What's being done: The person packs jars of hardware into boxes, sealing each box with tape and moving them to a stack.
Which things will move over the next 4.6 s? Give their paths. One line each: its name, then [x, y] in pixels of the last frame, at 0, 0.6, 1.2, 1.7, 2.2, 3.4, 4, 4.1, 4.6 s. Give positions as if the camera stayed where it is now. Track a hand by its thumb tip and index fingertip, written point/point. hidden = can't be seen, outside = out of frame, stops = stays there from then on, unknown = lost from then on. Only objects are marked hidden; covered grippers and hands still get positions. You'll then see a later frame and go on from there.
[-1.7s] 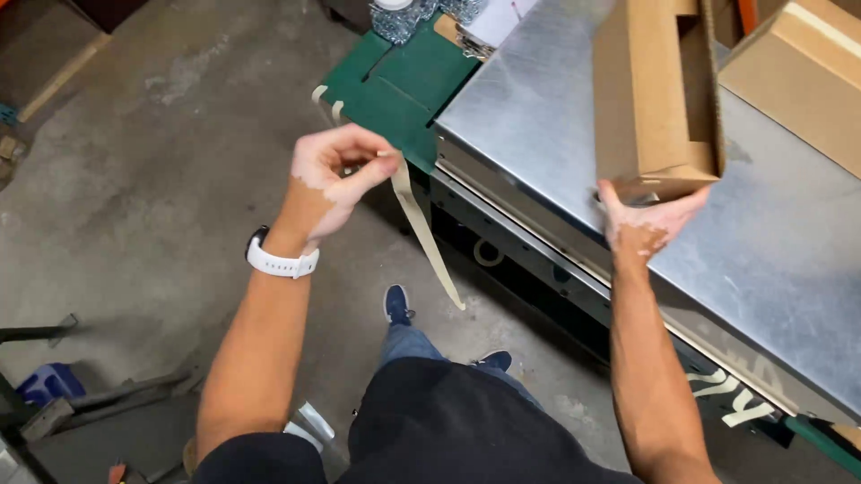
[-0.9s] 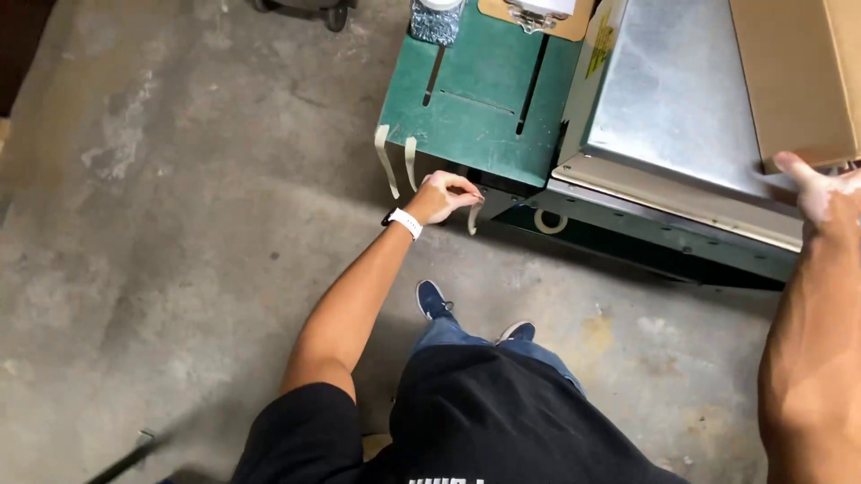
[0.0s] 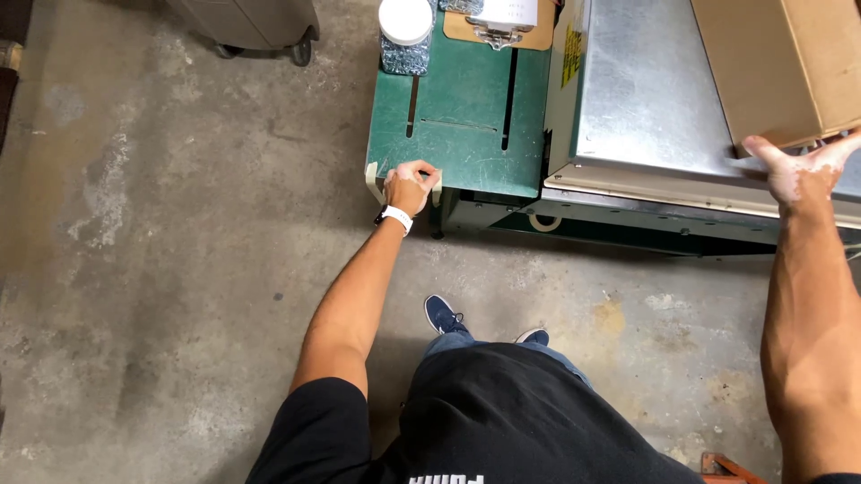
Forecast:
long cardboard box with printed stamp: [780, 70] [786, 64] [791, 17] [823, 82] [856, 68] [781, 86] [768, 82] [788, 77] [795, 91]
white-lidded jar of screws: hidden hidden hidden [851, 70] [851, 70] [829, 78] outside outside [396, 75]
left hand: [439, 173]/[436, 177] [434, 171]/[409, 118] outside [755, 67]/[714, 59] [779, 94]/[745, 49] [850, 90]/[733, 62] [718, 1]/outside [571, 26]/outside [425, 96]/[370, 50]
right hand: [747, 134]/[854, 117] [744, 129]/[844, 107] [735, 144]/[833, 109] outside outside [821, 148]/[851, 138] [814, 137]/[851, 128] [819, 136]/[856, 131] [838, 148]/outside

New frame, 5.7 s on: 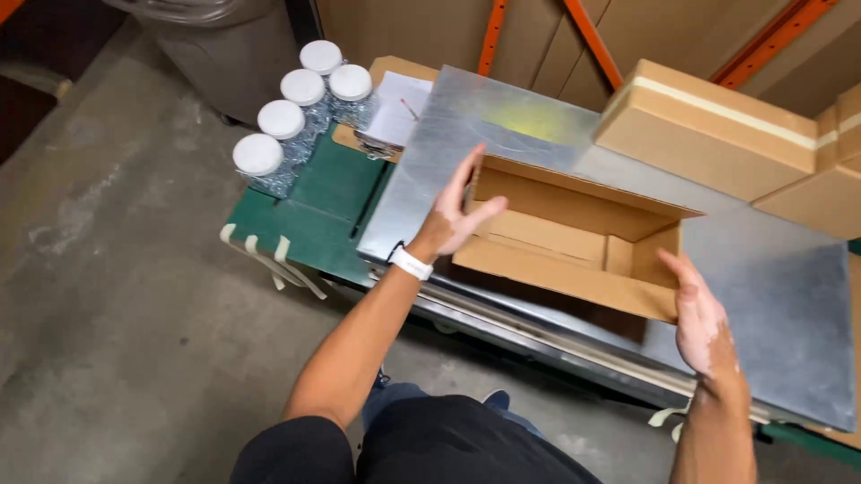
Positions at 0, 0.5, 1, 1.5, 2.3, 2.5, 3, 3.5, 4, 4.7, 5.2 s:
long cardboard box with printed stamp: [572, 239] [599, 221] [642, 228] [634, 237] [578, 239] [575, 224] [561, 218] [581, 189] [583, 170] [583, 167] [587, 181]
strip of masking tape: hidden hidden [637, 222] [637, 222] [565, 232] [566, 212] [550, 208] [593, 176] [712, 227] [495, 418] [358, 317]
left hand: [501, 203]/[480, 147] [482, 150]/[497, 150] [532, 218]/[509, 242] [532, 244]/[531, 238] [453, 174]/[455, 174] [453, 161]/[451, 158] [477, 149]/[465, 147] [534, 95]/[534, 92] [733, 185]/[738, 179] [432, 348]/[441, 339] [328, 310]/[329, 304]
right hand: [695, 290]/[668, 261] [681, 277]/[699, 250] [744, 234]/[742, 237] [735, 227]/[737, 239] [633, 329]/[699, 259] [609, 313]/[666, 256] [593, 312]/[652, 266] [575, 276]/[648, 252] [550, 259]/[643, 235] [550, 258]/[649, 236] [562, 250]/[643, 247]

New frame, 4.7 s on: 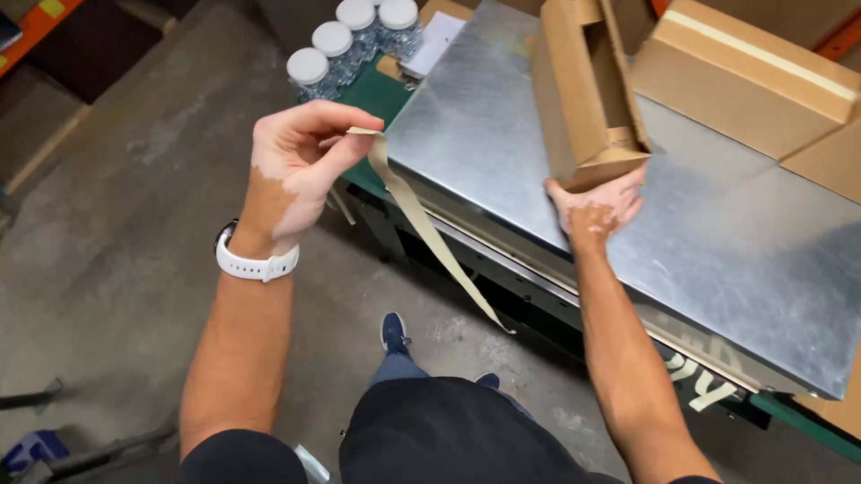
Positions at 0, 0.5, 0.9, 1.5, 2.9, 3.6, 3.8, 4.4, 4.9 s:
long cardboard box with printed stamp: [589, 91] [592, 108] [575, 137] [571, 151] [559, 140] [539, 166] [539, 171] [516, 158] [542, 178]
strip of masking tape: [424, 229] [323, 187] [303, 194] [325, 182] [343, 178] stops
left hand: [370, 134]/[378, 126] [330, 182]/[333, 178] [329, 186]/[331, 184] [349, 175]/[349, 174] [367, 146]/[355, 138] [480, 120]/[481, 90] [484, 135]/[450, 82] [444, 215]/[459, 164] [483, 190]/[485, 153]
right hand: [546, 183]/[645, 169] [558, 176]/[633, 175] [533, 176]/[603, 191] [526, 182]/[597, 202] [509, 185]/[596, 210] [624, 222]/[649, 193] [621, 183]/[653, 171] [602, 264]/[637, 240] [622, 239]/[617, 250]

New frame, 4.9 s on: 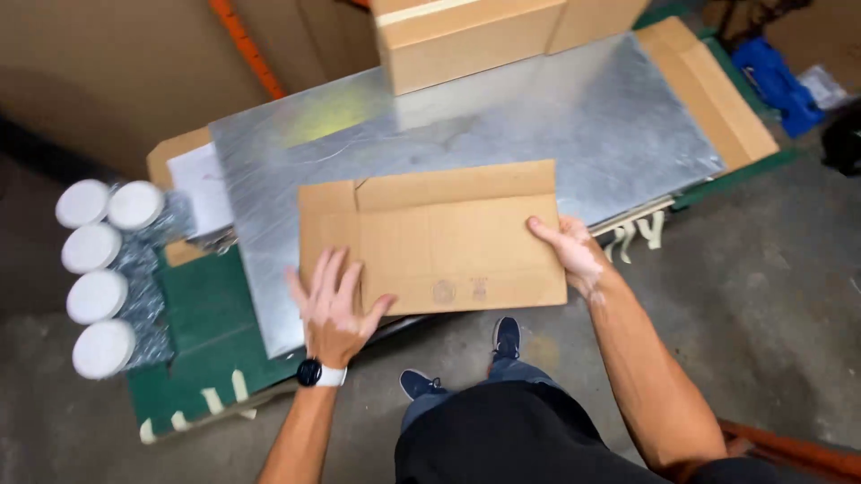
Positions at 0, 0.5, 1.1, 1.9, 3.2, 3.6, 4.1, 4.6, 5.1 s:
long cardboard box with printed stamp: [430, 242] outside [704, 96] [700, 88] stops
plain long cardboard box: [468, 38] [468, 38] [468, 38] [468, 38] [484, 162] [482, 162] [489, 159] [496, 157] [497, 157]
strip of masking tape: [424, 9] [424, 9] [424, 9] [424, 9] [424, 9] [424, 9] [424, 9] [424, 9] [502, 142]
left hand: [396, 295]/[362, 263] [487, 250]/[449, 231] [617, 198]/[600, 170] [570, 143]/[554, 107] [486, 215]/[462, 135] [374, 212]/[369, 197] [402, 215]/[401, 203] [402, 213]/[404, 207] [403, 208]/[404, 202]
right hand: [521, 217]/[522, 222] outside/[854, 104] [717, 153]/[706, 152] [728, 151]/[716, 179] [566, 156]/[571, 134] [569, 140]/[566, 128] [590, 140]/[580, 134] stops

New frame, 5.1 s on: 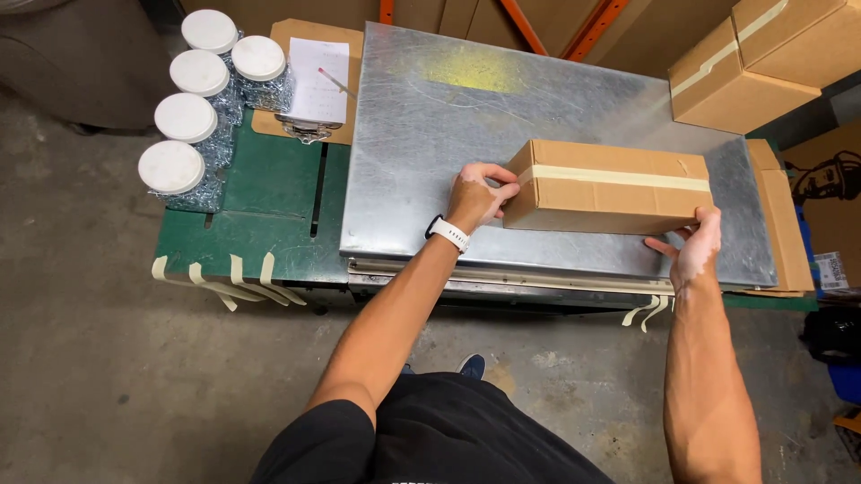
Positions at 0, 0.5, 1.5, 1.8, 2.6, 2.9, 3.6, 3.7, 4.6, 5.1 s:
plain long cardboard box: [609, 187] [609, 190] [605, 188] [605, 188] [551, 190] [536, 180] [526, 163] [504, 119] [509, 144] [509, 141]
strip of masking tape: [612, 177] [614, 178] [609, 177] [610, 176] [541, 173] [560, 162] outside outside outside [325, 457]
left hand: [517, 187]/[516, 183] [513, 183]/[510, 191] [502, 175]/[507, 181] [491, 165]/[507, 165] [435, 120]/[429, 125] [451, 81]/[445, 85] outside outside [693, 409]/[698, 408] [332, 346]/[337, 341]
right hand: [705, 211]/[689, 203] [705, 212]/[689, 205] [699, 215]/[686, 206] [697, 217]/[685, 206] [592, 264]/[645, 204] [570, 258]/[612, 199] [524, 230]/[580, 186] [524, 231]/[578, 186] [541, 206]/[596, 149] [534, 188]/[571, 164]

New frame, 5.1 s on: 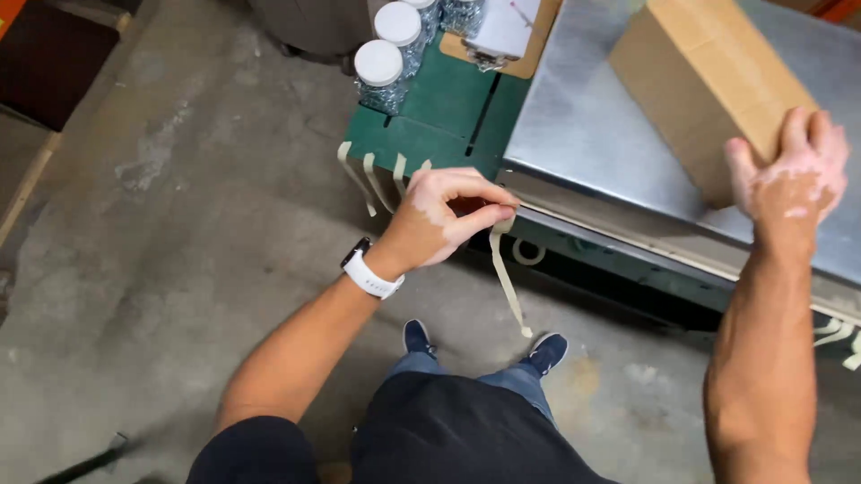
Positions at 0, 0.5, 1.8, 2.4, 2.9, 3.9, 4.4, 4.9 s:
plain long cardboard box: [710, 87] [697, 142] [704, 158] [711, 172] [703, 120] [758, 131] [739, 128] [731, 123]
strip of masking tape: [506, 276] [441, 224] [431, 205] [441, 195] [441, 195] [441, 195] [441, 195] hidden
left hand: [509, 213]/[515, 209] [449, 214]/[447, 218] [447, 185]/[447, 185] [451, 192]/[432, 149] [464, 158]/[447, 124] [738, 69]/[680, 117] [704, 93]/[686, 51] [639, 62]/[645, 28]
right hand: [727, 142]/[786, 120] [732, 141]/[765, 126] [747, 145]/[785, 159] [750, 155]/[773, 207] [727, 153]/[795, 116] [796, 175]/[823, 159] [794, 178]/[817, 150] [773, 198]/[794, 199]

